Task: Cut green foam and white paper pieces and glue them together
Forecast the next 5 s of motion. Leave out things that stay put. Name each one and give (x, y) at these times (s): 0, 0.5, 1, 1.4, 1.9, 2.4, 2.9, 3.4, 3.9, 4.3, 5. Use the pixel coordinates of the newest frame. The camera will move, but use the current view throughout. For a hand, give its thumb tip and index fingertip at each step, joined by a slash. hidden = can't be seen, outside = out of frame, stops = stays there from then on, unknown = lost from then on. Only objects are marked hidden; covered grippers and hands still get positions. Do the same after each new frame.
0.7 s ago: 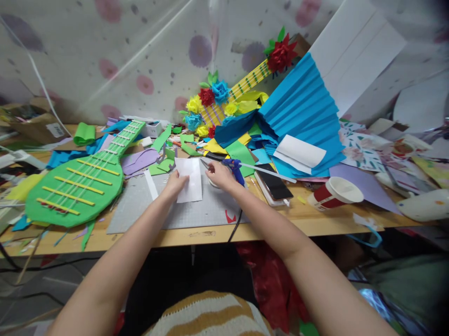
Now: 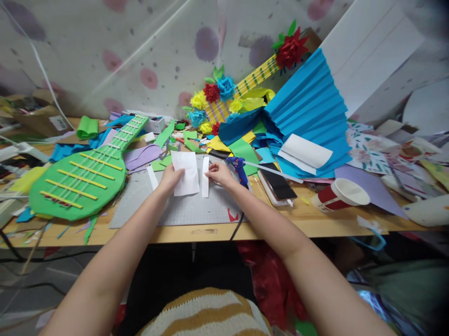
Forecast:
white paper sheet: (185, 174) (196, 157) (195, 156) (195, 156) (195, 156) (195, 156) (195, 156) (195, 157) (195, 156) (198, 155) (192, 180)
narrow white paper strip: (206, 176) (207, 175) (196, 178) (198, 180) (188, 184) (181, 189) (156, 175) (150, 179) stops
left hand: (185, 170)/(185, 165) (197, 154)/(188, 140) (202, 177)/(196, 174) (201, 177)/(197, 180) (195, 180)/(191, 180) (192, 183)/(190, 181) (163, 171)/(159, 171) (151, 175)/(147, 167) (150, 172)/(151, 166) (181, 176)/(184, 158) (185, 187)/(188, 188)
right hand: (205, 175)/(209, 170) (206, 171)/(211, 166) (199, 170)/(205, 166) (198, 173)/(203, 168) (191, 174)/(197, 168) (192, 175)/(195, 169) (204, 171)/(207, 166) (187, 176)/(191, 170) (199, 168)/(194, 163) (212, 173)/(209, 168) (206, 187)/(206, 187)

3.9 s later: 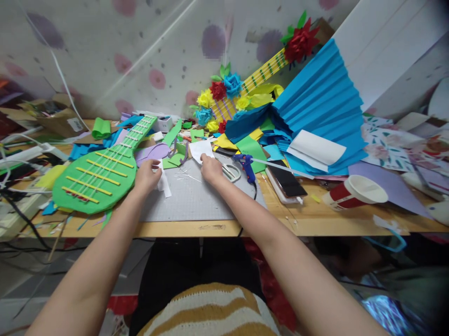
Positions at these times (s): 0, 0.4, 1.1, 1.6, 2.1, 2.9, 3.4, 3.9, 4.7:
white paper sheet: (202, 153) (206, 152) (200, 177) stops
left hand: (160, 169)/(160, 163) (188, 173)/(192, 156) (193, 183)/(196, 185) (189, 183)/(190, 179) (189, 181)/(187, 175) (188, 182)/(186, 175) (193, 186)/(201, 187) (205, 193)/(206, 183) (206, 195)/(207, 182)
right hand: (206, 166)/(202, 161) (219, 170)/(216, 165) (213, 184)/(213, 183) (215, 180)/(214, 177) (214, 179)/(214, 176) stops

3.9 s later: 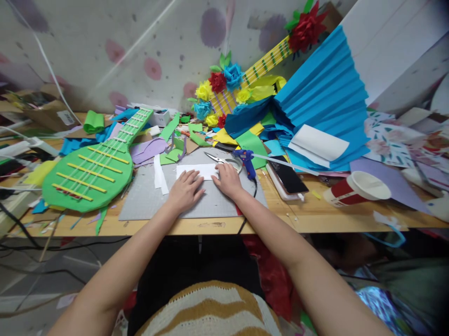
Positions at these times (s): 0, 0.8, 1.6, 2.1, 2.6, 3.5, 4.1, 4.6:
white-handled scissors: (225, 161) (225, 161) (225, 161) (225, 161) (225, 161) (224, 163) (214, 160) (199, 158)
white paper sheet: (197, 173) (196, 172) (197, 173) (200, 172) (201, 171) (185, 158) (183, 166) (187, 166)
left hand: (204, 190)/(205, 179) (205, 192)/(206, 179) (208, 197)/(208, 180) (202, 174)/(203, 165) (205, 180)/(201, 166) (191, 150)/(186, 144) (182, 157)/(176, 152) (187, 156)/(186, 158)
right hand: (213, 176)/(215, 169) (214, 176)/(215, 170) (219, 176)/(214, 168) (229, 171)/(222, 165) (228, 172)/(224, 166) (230, 169)/(230, 164) (206, 164)/(216, 164) (196, 169)/(206, 162)

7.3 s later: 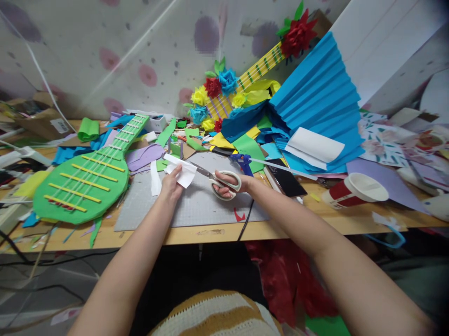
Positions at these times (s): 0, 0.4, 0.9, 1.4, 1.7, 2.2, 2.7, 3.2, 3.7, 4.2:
white paper sheet: (180, 171) (180, 170) (185, 170) (189, 172) (189, 172) (187, 172) (190, 173) (191, 170) (192, 172) (193, 173)
left hand: (183, 166)/(179, 163) (182, 167)/(179, 163) (188, 167)/(186, 164) (192, 168)/(189, 164) (192, 168)/(189, 164) (195, 168)/(190, 164) (200, 170)/(195, 165) (194, 163)/(191, 162) stops

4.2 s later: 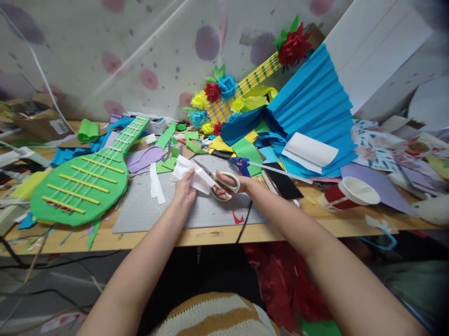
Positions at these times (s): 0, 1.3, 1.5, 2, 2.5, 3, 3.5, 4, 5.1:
white-handled scissors: (215, 179) (212, 178) (212, 178) (211, 176) (210, 174) (210, 170) (217, 171) (226, 173) (226, 173)
white paper sheet: (193, 175) (193, 180) (194, 180) (195, 179) (195, 178) (193, 178) (188, 179) (195, 179) (125, 169)
left hand: (194, 169)/(191, 167) (198, 173)/(195, 169) (198, 173)/(195, 170) (201, 173)/(198, 170) (201, 172)/(198, 169) (196, 172)/(192, 168) (196, 173)/(189, 165) (206, 176)/(199, 166) (125, 163)/(120, 157)
right hand: (213, 171)/(216, 191) (212, 169)/(216, 191) (212, 169)/(215, 189) (210, 167)/(213, 187) (209, 166)/(212, 184) (208, 165)/(212, 179) (217, 176)/(223, 169) (205, 171)/(211, 168) (170, 167)/(176, 161)

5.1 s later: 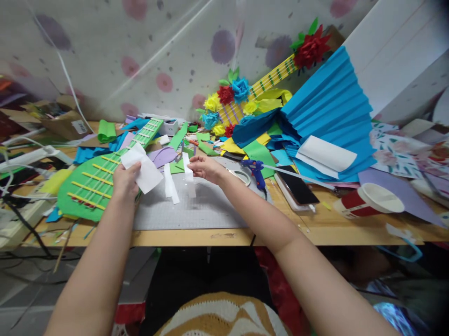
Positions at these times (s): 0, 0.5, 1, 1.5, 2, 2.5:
white paper sheet: (142, 168) (141, 170) (135, 169) (141, 167) (180, 177) (206, 184)
narrow white paper strip: (187, 168) (170, 177) stops
left hand: (143, 163)/(138, 157) (139, 166)/(135, 160) (134, 167)/(128, 160) (140, 164)/(134, 158) (180, 173)/(175, 165) (208, 176)/(203, 171)
right hand: (187, 168)/(192, 162) (171, 174)/(173, 168) (181, 170)/(181, 160) (191, 178)/(186, 162) (210, 168)/(210, 168) (211, 178)/(215, 175)

